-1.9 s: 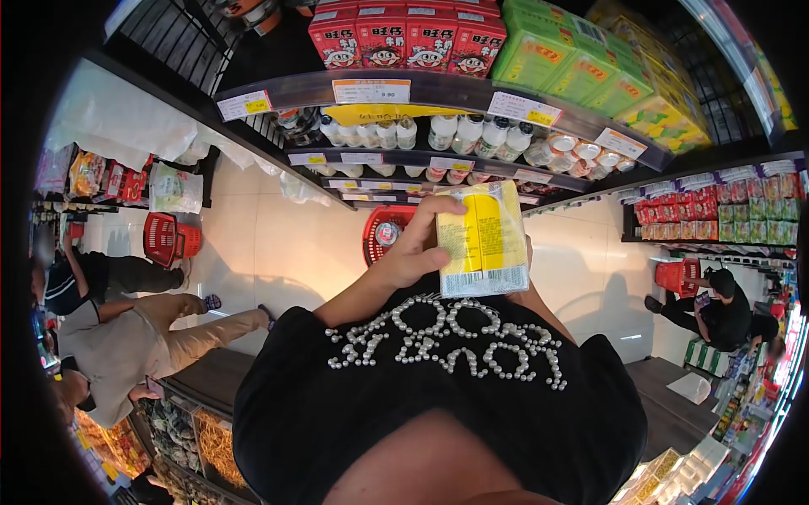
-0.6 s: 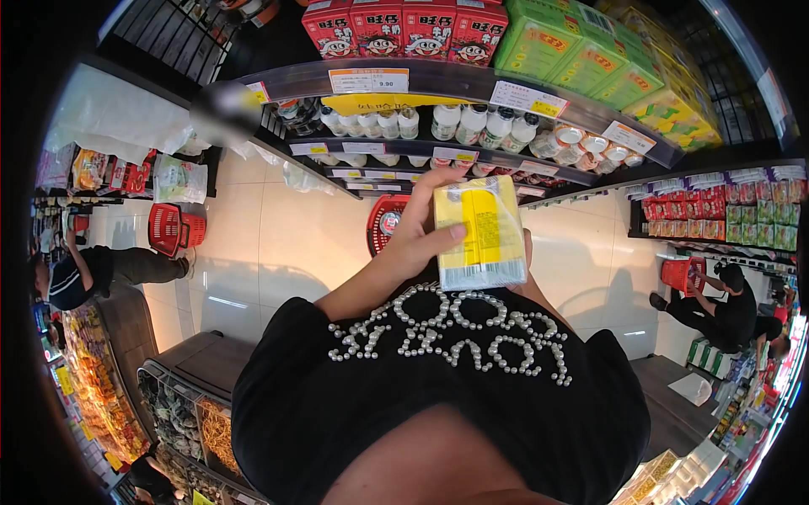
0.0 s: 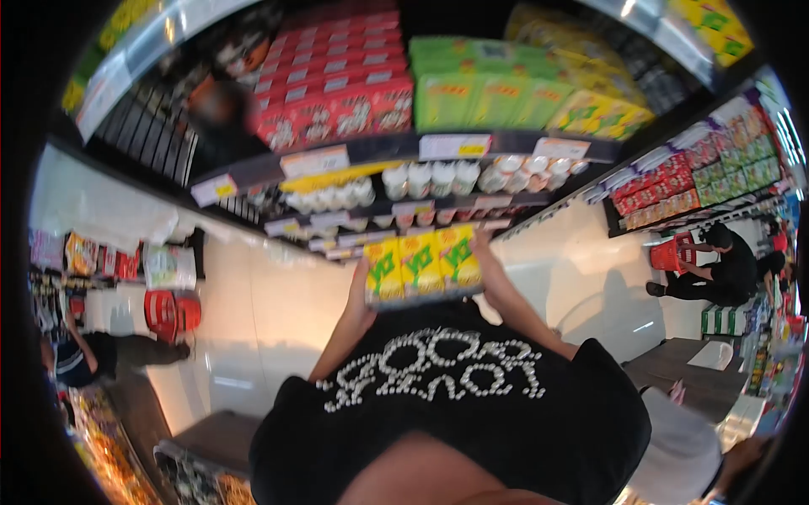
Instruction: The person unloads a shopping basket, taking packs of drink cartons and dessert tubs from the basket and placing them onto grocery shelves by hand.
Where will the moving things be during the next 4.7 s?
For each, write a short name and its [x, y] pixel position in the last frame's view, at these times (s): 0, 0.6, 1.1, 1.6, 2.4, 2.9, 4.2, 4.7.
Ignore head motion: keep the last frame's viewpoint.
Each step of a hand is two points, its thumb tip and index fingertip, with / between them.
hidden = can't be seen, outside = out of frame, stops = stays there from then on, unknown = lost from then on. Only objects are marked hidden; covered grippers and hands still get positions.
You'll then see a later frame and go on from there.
yellow VLT drink carton pack: [422, 266] [496, 119] [493, 40] [584, 51] [639, 79] [629, 73] stops
left hand: [361, 257]/[388, 251] [400, 179]/[325, 69] [436, 11]/outside [566, 49]/[549, 10] [628, 85]/[608, 33] [550, 95]/[545, 29] [454, 248]/[463, 231] [354, 378]/[357, 381]
right hand: [470, 240]/[463, 226] [584, 172]/[613, 79] [560, 35]/[584, 13] [609, 109]/[648, 101] [539, 142]/[572, 114] [541, 153]/[569, 123] [480, 289]/[484, 274] [487, 353]/[487, 353]

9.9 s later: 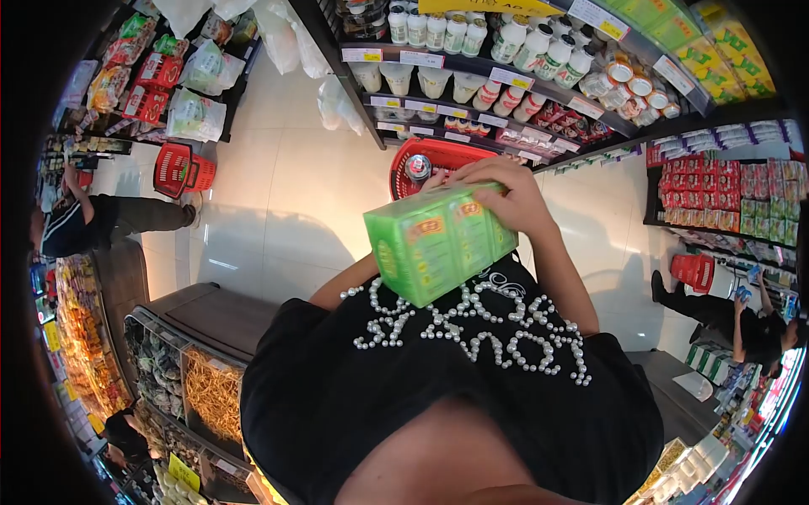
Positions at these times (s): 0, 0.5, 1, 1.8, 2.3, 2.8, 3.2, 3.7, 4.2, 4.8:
green drink carton pack: [441, 241] [461, 207] [462, 220] [447, 210] [443, 202] [441, 201] [444, 195] [446, 199] stops
left hand: [447, 171]/[482, 185] [386, 173]/[433, 173] [388, 154]/[417, 175] [376, 166]/[402, 175] stops
right hand: [472, 196]/[467, 179] [530, 169]/[500, 176] [540, 158]/[514, 182] [511, 149]/[496, 167] [483, 182]/[486, 163] [479, 179]/[484, 161] [490, 164]/[486, 160] [517, 148]/[487, 159] stops

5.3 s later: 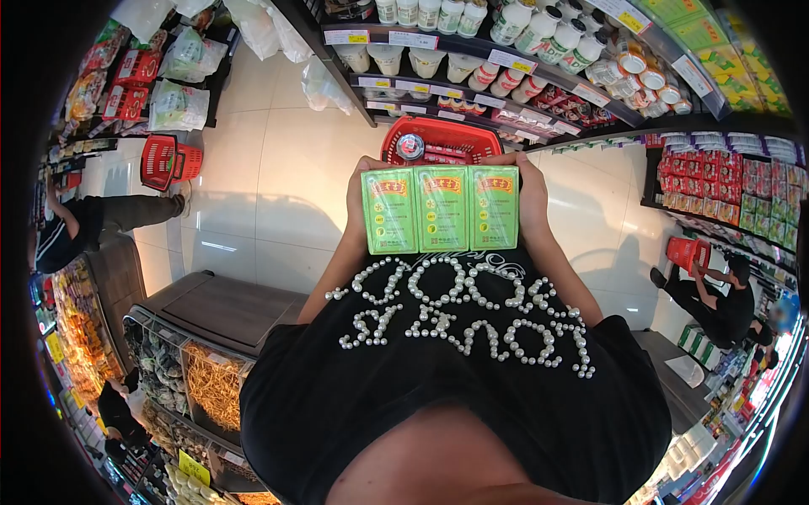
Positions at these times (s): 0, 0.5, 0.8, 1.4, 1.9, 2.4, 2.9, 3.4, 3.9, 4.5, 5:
green drink carton pack: [441, 210] [441, 210] [442, 211] [448, 212] [477, 215] [684, 4] hidden hidden hidden hidden hidden
left hand: [363, 163]/[388, 171] [365, 164]/[388, 175] [365, 165]/[389, 176] [373, 170]/[391, 178] [439, 224]/[411, 163] [613, 43]/outside unknown
right hand: [521, 152]/[488, 162] [522, 154]/[488, 164] [522, 156]/[488, 166] [521, 168]/[500, 169] [515, 202]/[517, 193] unknown

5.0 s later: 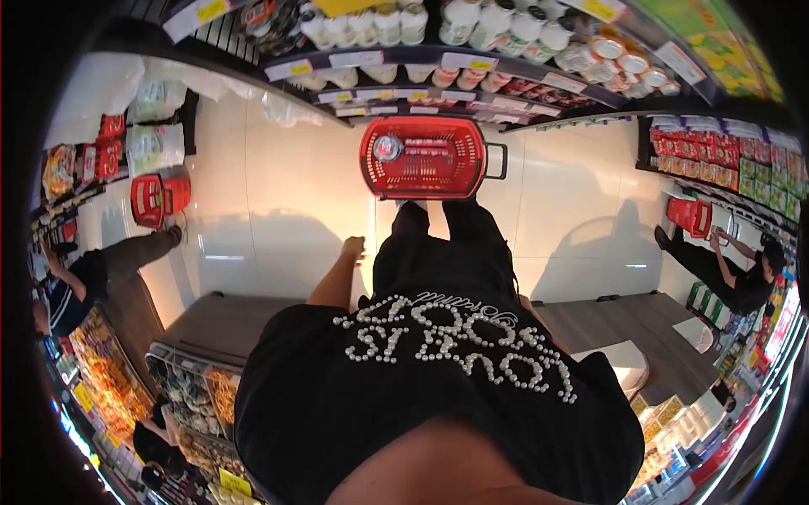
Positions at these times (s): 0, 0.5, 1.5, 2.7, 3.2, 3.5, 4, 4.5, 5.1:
red milk carton pack: [427, 151] [427, 151] [425, 151] [431, 268] [347, 272] [336, 262] [450, 202] [424, 224] [419, 197]
left hand: [364, 236]/[366, 243] [411, 256]/[408, 251] [412, 261]/[413, 254] [384, 241]/[412, 240] [330, 218]/[363, 223] [390, 214]/[395, 245] [386, 167]/[413, 169] [360, 262]/[354, 205] [350, 173]/[364, 153]
right hand: [504, 297]/[504, 295] [494, 218]/[493, 214] [431, 153]/[433, 146] [464, 247]/[454, 241] [351, 300]/[357, 256] [413, 269]/[412, 246] [513, 210]/[478, 175] [485, 182]/[460, 170] [468, 186]/[445, 182]

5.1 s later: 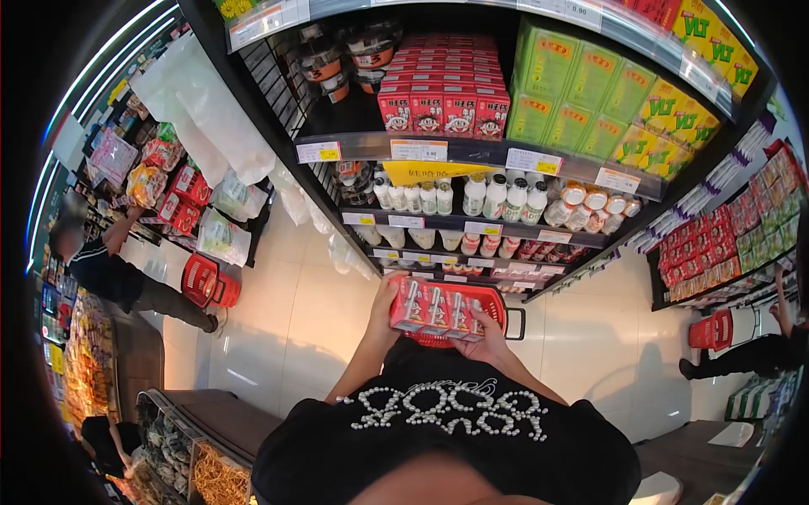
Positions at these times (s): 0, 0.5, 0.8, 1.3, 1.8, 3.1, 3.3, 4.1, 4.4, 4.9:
red milk carton pack: [437, 309] [450, 301] [449, 313] [437, 253] [420, 59] [446, 57] stops
left hand: [395, 281]/[406, 272] [418, 312]/[438, 270] [379, 289]/[440, 277] [399, 248]/[389, 224] [380, 57]/[371, 46] [403, 67]/[383, 51] [417, 165]/[411, 148] [371, 378]/[369, 381] [400, 333]/[400, 335] [382, 370]/[382, 369]
right hand: [473, 308]/[458, 308] [447, 343]/[456, 308] [476, 310]/[496, 280] [483, 255]/[499, 220] [473, 90]/[470, 48] [457, 131]/[459, 98] [457, 130]/[459, 98] [722, 458]/[692, 447] [691, 494]/[676, 486] [690, 336]/[650, 358]

